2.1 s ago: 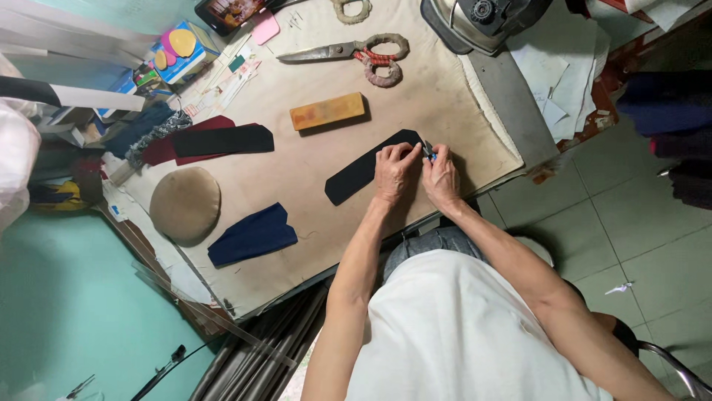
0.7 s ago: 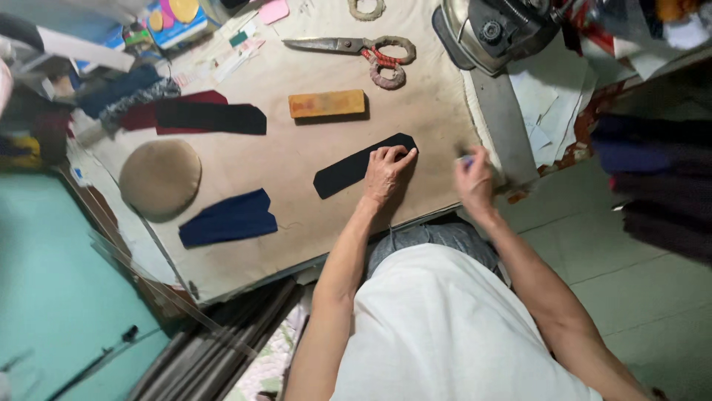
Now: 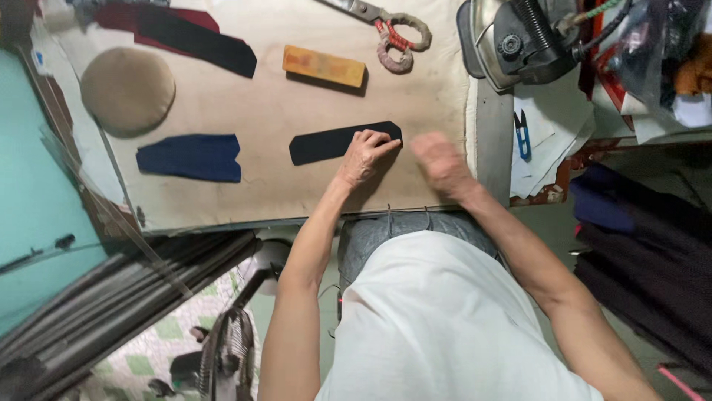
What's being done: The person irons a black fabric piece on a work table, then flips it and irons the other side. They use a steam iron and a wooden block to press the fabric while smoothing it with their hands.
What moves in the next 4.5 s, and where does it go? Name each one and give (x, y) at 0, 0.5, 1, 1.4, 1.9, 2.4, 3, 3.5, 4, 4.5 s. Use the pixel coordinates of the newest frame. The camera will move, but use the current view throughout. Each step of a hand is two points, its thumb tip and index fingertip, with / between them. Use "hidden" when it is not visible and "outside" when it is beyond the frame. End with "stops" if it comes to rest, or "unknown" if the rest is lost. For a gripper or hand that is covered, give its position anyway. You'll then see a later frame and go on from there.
steam iron: (523, 42) (523, 42) (523, 42) (509, 40) (409, 168) (423, 166) (409, 155) (401, 151) stops
left hand: (383, 147)/(400, 142) (381, 152)/(388, 147) (386, 164)/(394, 148) (381, 163)/(391, 146) (390, 168)/(396, 149) (391, 167)/(397, 148) (357, 166)/(353, 152) (342, 166)/(341, 155) (344, 174)/(331, 160) (352, 172)/(332, 160)
right hand: (418, 157)/(410, 143) (414, 166)/(396, 151) (451, 106)/(446, 79) (509, 12)/outside (410, 170)/(427, 153) (421, 172)/(438, 156) (412, 164)/(420, 146) (412, 161)/(415, 142) stops

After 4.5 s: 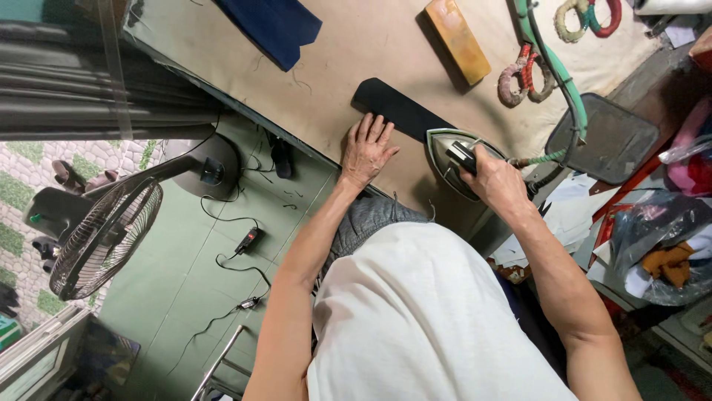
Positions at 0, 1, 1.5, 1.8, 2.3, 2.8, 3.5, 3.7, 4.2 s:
black fabric piece: (405, 114) (406, 114) (405, 114) (405, 114) (403, 112) (402, 109) (398, 109) (402, 110) (386, 99)
steam iron: (467, 163) (470, 170) (466, 166) (453, 159) (446, 153) (437, 146) (444, 145) (447, 148) (424, 136)
left hand: (400, 147)/(391, 123) (402, 143)/(395, 125) (403, 144)/(394, 126) (402, 146)/(392, 125) (398, 146)/(388, 122) (379, 130)/(373, 113) (369, 128)/(376, 115) (369, 131)/(378, 116) (368, 123)/(370, 111)
right hand: (464, 176)/(478, 163) (467, 177)/(485, 173) (462, 179)/(478, 170) (447, 171)/(462, 163) (440, 166)/(454, 154) (427, 158)/(444, 147) (436, 157)/(453, 148) (440, 160)/(457, 150) (413, 147)/(430, 136)

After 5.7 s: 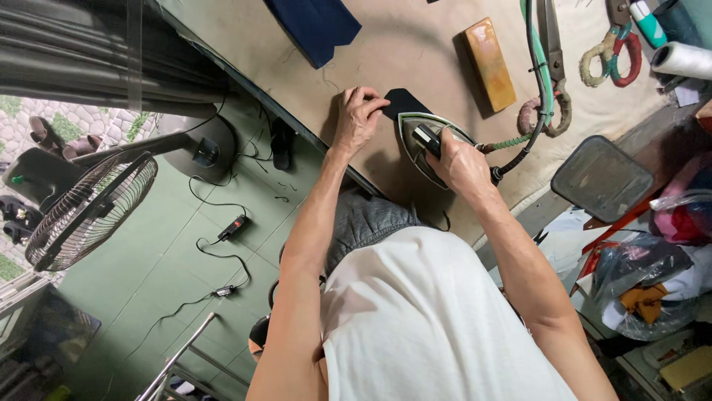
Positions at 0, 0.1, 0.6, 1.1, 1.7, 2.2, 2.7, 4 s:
black fabric piece: (411, 106) (410, 106) (411, 106) (412, 105) (411, 105) (410, 105) (410, 105) (456, 135)
steam iron: (438, 148) (438, 148) (438, 148) (437, 148) (438, 149) (437, 148) (438, 148) (402, 108)
left hand: (381, 111)/(387, 104) (383, 110)/(387, 106) (384, 108)/(390, 105) (384, 108)/(389, 103) (383, 110)/(391, 106) (381, 107)/(386, 106) (388, 107)/(384, 107) (342, 93)/(345, 91)
right hand: (427, 156)/(446, 149) (428, 156)/(446, 148) (428, 155)/(445, 149) (427, 157)/(445, 149) (427, 158)/(445, 149) (428, 156)/(445, 149) (427, 156)/(446, 149) (386, 108)/(407, 105)

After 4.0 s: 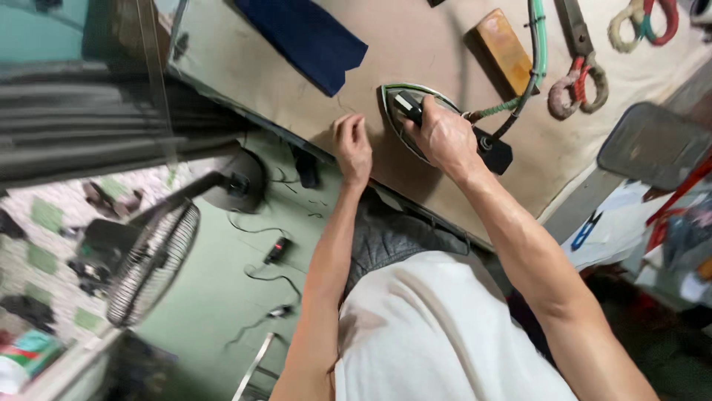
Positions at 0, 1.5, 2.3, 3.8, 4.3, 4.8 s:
steam iron: (423, 120) (435, 144) (447, 161) (502, 220) (477, 148) (477, 148)
wooden block: (506, 51) (506, 51) (512, 64) (402, 123) (349, 135) (363, 124)
left hand: (360, 119)/(362, 117) (463, 18)/(473, 12) (484, 49)/(525, 35) (370, 123)/(406, 127) (341, 154)/(347, 133) (356, 143)/(361, 122)
right hand: (407, 124)/(428, 116) (413, 148)/(436, 143) (420, 167)/(441, 159) (491, 220)/(504, 217) (439, 152)/(458, 143) (450, 153)/(462, 140)

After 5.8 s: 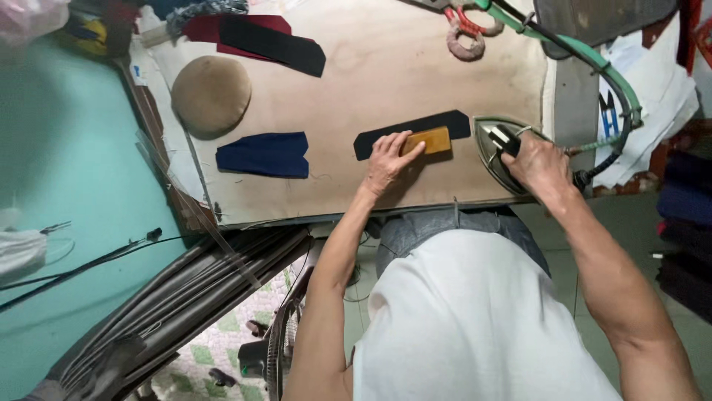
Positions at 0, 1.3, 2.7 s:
steam iron: (515, 153) (599, 11) (564, 22)
wooden block: (419, 143) (400, 83) (387, 86)
left hand: (418, 163)/(424, 145) (391, 94)/(380, 74) (299, 179)/(288, 169)
right hand: (502, 153)/(523, 152) outside (398, 96)/(384, 69)

